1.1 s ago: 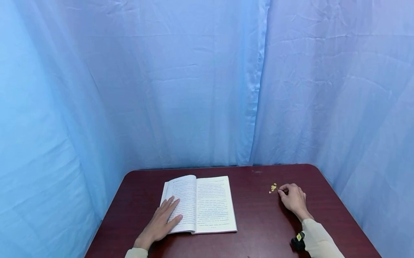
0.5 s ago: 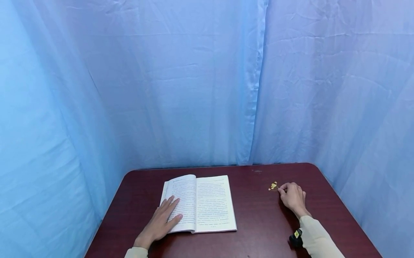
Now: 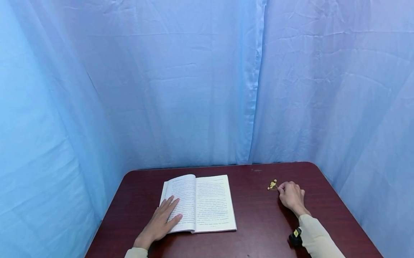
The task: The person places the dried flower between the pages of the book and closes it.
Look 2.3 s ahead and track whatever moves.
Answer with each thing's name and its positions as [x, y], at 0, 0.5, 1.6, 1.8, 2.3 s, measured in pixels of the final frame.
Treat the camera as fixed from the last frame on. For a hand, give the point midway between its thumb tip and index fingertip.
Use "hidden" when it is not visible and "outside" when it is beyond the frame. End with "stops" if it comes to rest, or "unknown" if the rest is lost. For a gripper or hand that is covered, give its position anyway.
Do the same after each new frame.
small yellow dried flower: [273, 185] [274, 183] [244, 187] [239, 189] [223, 191]
right hand: [281, 189] [282, 187] [253, 190] [247, 191] [232, 194]

